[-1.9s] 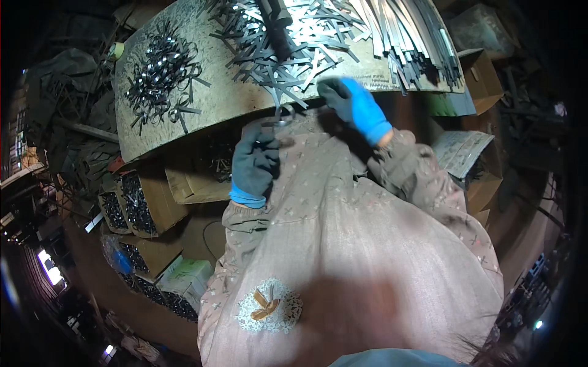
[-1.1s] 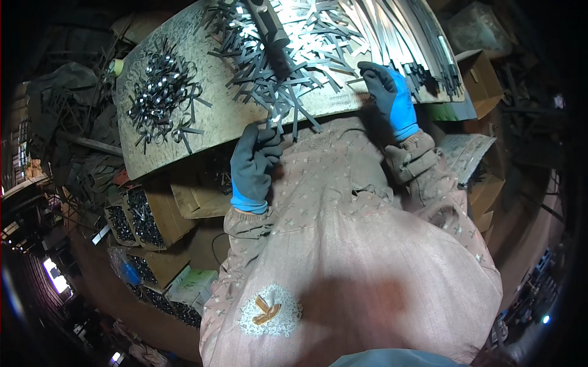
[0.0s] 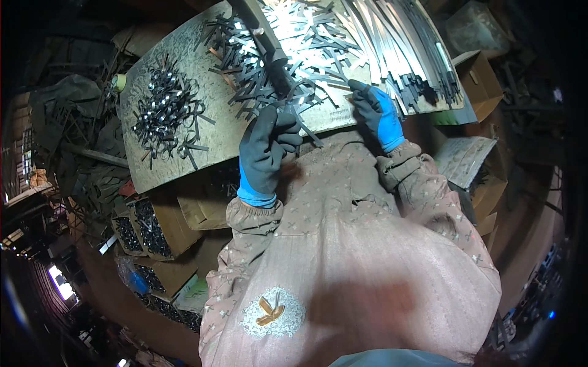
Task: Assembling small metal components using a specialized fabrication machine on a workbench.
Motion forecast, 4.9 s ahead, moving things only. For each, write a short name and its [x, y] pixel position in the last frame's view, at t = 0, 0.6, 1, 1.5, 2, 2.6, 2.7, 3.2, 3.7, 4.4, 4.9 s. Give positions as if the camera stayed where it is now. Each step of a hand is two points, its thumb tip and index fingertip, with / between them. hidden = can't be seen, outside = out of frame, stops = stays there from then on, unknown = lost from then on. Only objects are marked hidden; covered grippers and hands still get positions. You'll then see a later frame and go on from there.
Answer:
looped metal strip: [298, 96] [297, 88] [293, 83] [272, 50] [271, 37] [268, 30] [269, 30] [267, 26] [269, 28] [318, 97] [316, 102]
Y-shaped metal piece: [344, 87] [310, 128] [305, 120] [284, 85] [280, 71] [273, 60] [274, 60] [272, 59] [275, 62] [303, 68] [297, 77]
left hand: [280, 143]/[289, 120] [275, 133]/[283, 99] [270, 122]/[280, 98] [265, 84]/[265, 69] [246, 67]/[251, 49] [244, 56]/[252, 44] [247, 59]/[254, 43] [242, 49]/[246, 34] [253, 44]/[260, 44] [290, 87]/[284, 87] [282, 92]/[289, 90]
right hand: [354, 99]/[351, 83] [311, 137]/[295, 123] [297, 125]/[288, 117] [285, 106]/[267, 91] [281, 89]/[255, 78] [290, 89]/[250, 67] [290, 86]/[251, 66] [281, 79]/[250, 66] [281, 79]/[261, 72] [318, 67]/[310, 62] [330, 96]/[299, 78]

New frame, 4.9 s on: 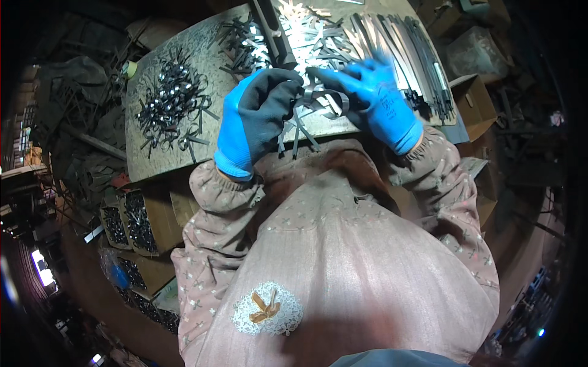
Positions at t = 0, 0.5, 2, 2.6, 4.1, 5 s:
looped metal strip: [326, 99] [288, 46] hidden hidden hidden hidden
Y-shaped metal piece: [312, 75] [281, 71] hidden hidden hidden hidden
long flat metal strip: hidden hidden hidden hidden [281, 127] [301, 69]
left hand: [297, 86]/[303, 86] [271, 45]/[271, 43] [185, 124]/[185, 110] [266, 152]/[267, 145] [319, 134]/[315, 104] [295, 77]/[293, 79]
right hand: [338, 98]/[313, 77] [301, 91]/[285, 76] [381, 115]/[378, 102] [370, 81]/[377, 69] [355, 148]/[350, 125] [317, 83]/[310, 68]

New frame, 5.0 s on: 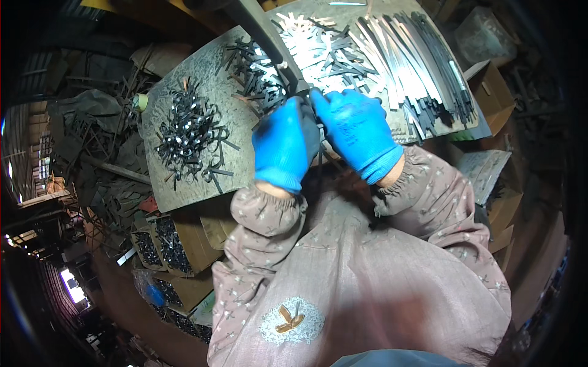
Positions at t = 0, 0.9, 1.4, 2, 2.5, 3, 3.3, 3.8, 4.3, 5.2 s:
long flat metal strip: [308, 99] [280, 46] [278, 45] [346, 73] [309, 147] [315, 150] [313, 148] [313, 152] [303, 104] [284, 76]
left hand: [303, 109]/[301, 109] [291, 91]/[294, 84] [293, 88]/[290, 74] [325, 120]/[317, 104] [323, 150]/[310, 136] [325, 158]/[312, 147] [322, 159]/[308, 152] [322, 161]/[305, 159] [292, 118]/[277, 96] [276, 61]/[276, 48]
right hand: [327, 112]/[318, 96] [308, 70]/[306, 61] [304, 79]/[286, 73] [330, 94]/[309, 71] [317, 125]/[303, 106] [321, 133]/[307, 111] [324, 133]/[308, 105] [331, 122]/[317, 95] [322, 99]/[313, 89] [304, 85]/[290, 78]

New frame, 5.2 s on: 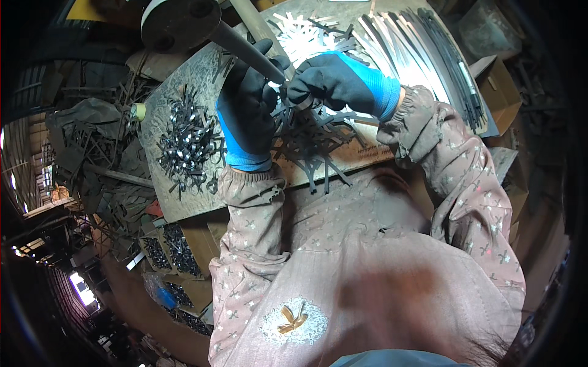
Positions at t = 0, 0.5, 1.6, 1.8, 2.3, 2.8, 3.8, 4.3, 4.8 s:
long flat metal strip: [287, 93] [279, 86] [330, 200] [302, 188] [307, 175] [332, 171] [323, 141] [291, 82] [289, 70]
Y-shaped metal piece: [327, 162] [327, 162] [327, 162] [327, 162] [331, 175] [340, 203] [331, 174] [305, 120] [299, 104]
left hand: [277, 79]/[276, 62] [264, 84]/[264, 67] [315, 210]/[323, 201] [291, 201]/[302, 197] [293, 207]/[299, 196] [307, 210]/[315, 185] [301, 184]/[306, 156] [265, 126]/[265, 95] [257, 91]/[260, 72]
right hand: [309, 102]/[293, 93] [308, 100]/[288, 91] [353, 199]/[337, 186] [353, 176]/[361, 171] [358, 193]/[359, 189] [347, 215]/[334, 206] [336, 189]/[325, 180] [318, 132]/[299, 131] [312, 126]/[287, 112]

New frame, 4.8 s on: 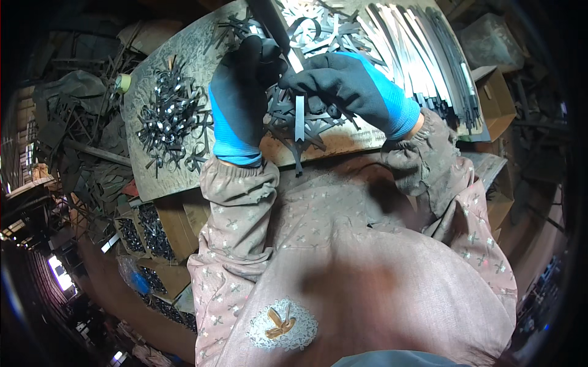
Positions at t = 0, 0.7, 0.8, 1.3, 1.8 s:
long flat metal strip: [295, 36] [322, 132] [338, 144] [354, 183] [317, 110]
Y-shaped metal piece: [300, 75] [338, 119] [330, 113] [346, 152] [301, 140]
left hand: [256, 54]/[262, 36] [297, 114]/[295, 111] [317, 135]/[314, 131] [322, 164]/[325, 157] [286, 110]/[281, 104]
right hand: [312, 97]/[287, 79] [336, 133]/[333, 127] [340, 121]/[338, 111] [385, 146]/[373, 145] [330, 164]/[301, 143]

